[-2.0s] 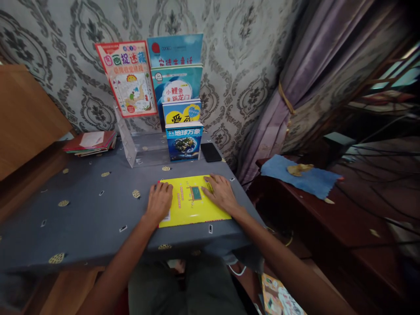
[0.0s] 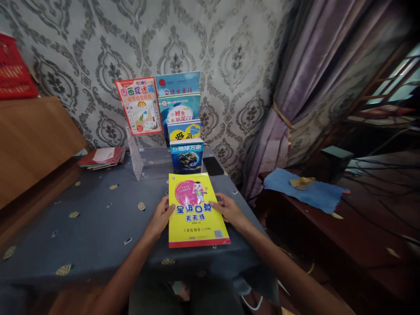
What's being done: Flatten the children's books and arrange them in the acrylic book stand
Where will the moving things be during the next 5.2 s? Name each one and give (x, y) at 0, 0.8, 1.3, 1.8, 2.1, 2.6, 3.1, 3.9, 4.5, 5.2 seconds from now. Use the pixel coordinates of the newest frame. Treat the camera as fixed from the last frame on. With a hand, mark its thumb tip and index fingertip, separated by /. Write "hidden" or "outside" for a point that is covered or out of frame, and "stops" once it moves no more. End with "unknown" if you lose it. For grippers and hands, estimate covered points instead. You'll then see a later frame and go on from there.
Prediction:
left hand: (179, 204)/(176, 201) (173, 191)/(176, 185) (173, 192)/(175, 184) (169, 189)/(174, 184) (171, 191)/(173, 184) (174, 193)/(174, 186) (186, 204)/(184, 195) (186, 204)/(185, 196) (224, 246)/(229, 234) (177, 257)/(187, 242)
right hand: (207, 201)/(208, 198) (187, 194)/(182, 190) (198, 190)/(196, 183) (201, 190)/(197, 184) (176, 225)/(172, 213) (174, 242)/(168, 225) (208, 225)/(200, 214) (198, 190)/(194, 183) (199, 189)/(195, 182) (183, 242)/(174, 229)

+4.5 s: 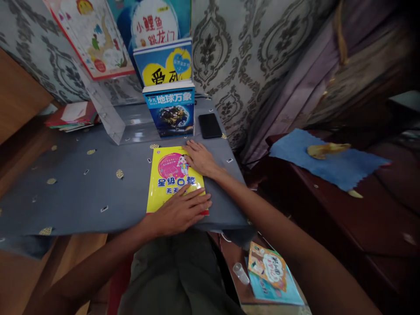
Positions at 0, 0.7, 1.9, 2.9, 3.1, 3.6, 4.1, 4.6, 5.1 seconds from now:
left hand: (203, 218)/(211, 206) (150, 227)/(162, 214) (161, 186)/(165, 180) (164, 160)/(169, 153) (157, 158)/(162, 156) (187, 161)/(184, 152) (182, 156)/(182, 152) (179, 156)/(185, 152) (189, 164)/(182, 157)
right hand: (186, 156)/(183, 147) (154, 216)/(147, 202) (201, 219)/(191, 209) (189, 150)/(184, 146) (190, 147)/(184, 142) (193, 145)/(186, 140) (192, 143)/(186, 140) (193, 142)/(186, 139) (189, 146)/(184, 143)

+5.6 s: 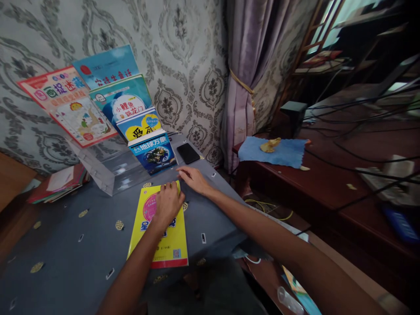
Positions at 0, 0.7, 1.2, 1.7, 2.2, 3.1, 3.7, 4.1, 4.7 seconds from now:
yellow children's math workbook: (159, 221) (159, 221) (159, 221) (157, 221) (160, 205) stops
left hand: (179, 191)/(177, 188) (177, 189)/(175, 189) (182, 195)/(177, 191) (176, 264)/(179, 228) (186, 230)/(185, 211) (184, 224)/(187, 217) (190, 234)/(194, 221) (191, 234)/(195, 219) (165, 215)/(169, 210)
right hand: (179, 172)/(174, 171) (178, 172)/(172, 171) (177, 179)/(173, 180) (177, 180)/(172, 180) (175, 181)/(171, 177) (173, 183)/(170, 177) (171, 184)/(169, 176) (163, 182)/(167, 177) (162, 184)/(168, 173)

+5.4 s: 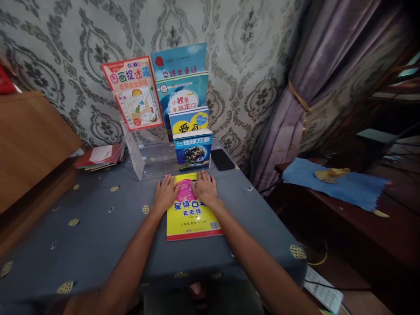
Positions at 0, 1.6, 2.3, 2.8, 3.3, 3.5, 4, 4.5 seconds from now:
left hand: (178, 185)/(175, 177) (169, 174)/(172, 177) (167, 173)/(173, 180) (170, 174)/(167, 174) (170, 174)/(169, 173) (171, 175)/(169, 174) (172, 178)/(168, 175) (170, 184)/(171, 179)
right hand: (192, 182)/(197, 173) (200, 175)/(202, 167) (202, 175)/(201, 170) (202, 176)/(203, 169) (200, 179)/(201, 169) (196, 181)/(194, 170) (185, 183)/(189, 176) (187, 187)/(190, 177)

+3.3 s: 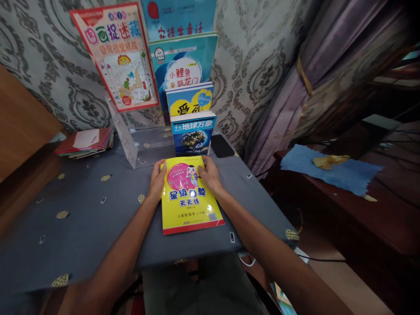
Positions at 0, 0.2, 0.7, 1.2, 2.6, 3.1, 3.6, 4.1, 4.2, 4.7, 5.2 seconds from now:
left hand: (168, 162)/(166, 161) (168, 163)/(166, 162) (169, 166)/(165, 163) (168, 172)/(169, 167) (176, 176)/(176, 171) (176, 176)/(176, 170) (177, 176)/(175, 168) (192, 170)/(193, 165) (193, 171)/(194, 165) (207, 196)/(211, 184) (192, 200)/(196, 192)
right hand: (199, 166)/(200, 156) (195, 169)/(193, 157) (183, 171)/(187, 163) (186, 175)/(188, 165) (194, 225)/(190, 204) (191, 189)/(187, 178) (191, 173)/(188, 166) (199, 159)/(193, 153) (200, 157)/(194, 153) (200, 158)/(194, 154) (197, 172)/(191, 165)

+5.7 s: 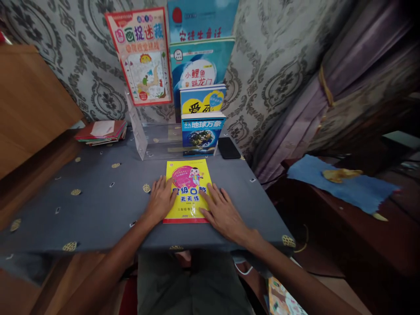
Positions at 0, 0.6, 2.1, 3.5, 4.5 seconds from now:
yellow children's math workbook: (188, 190) (188, 189) (182, 192) (180, 192) (157, 158)
left hand: (175, 189)/(173, 179) (173, 183)/(172, 178) (168, 179)/(170, 180) (162, 171)/(169, 177) (140, 152)/(136, 142)
right hand: (200, 209)/(197, 192) (201, 209)/(198, 192) (195, 176)/(191, 175) (196, 188)/(188, 184) (170, 167)/(168, 160)

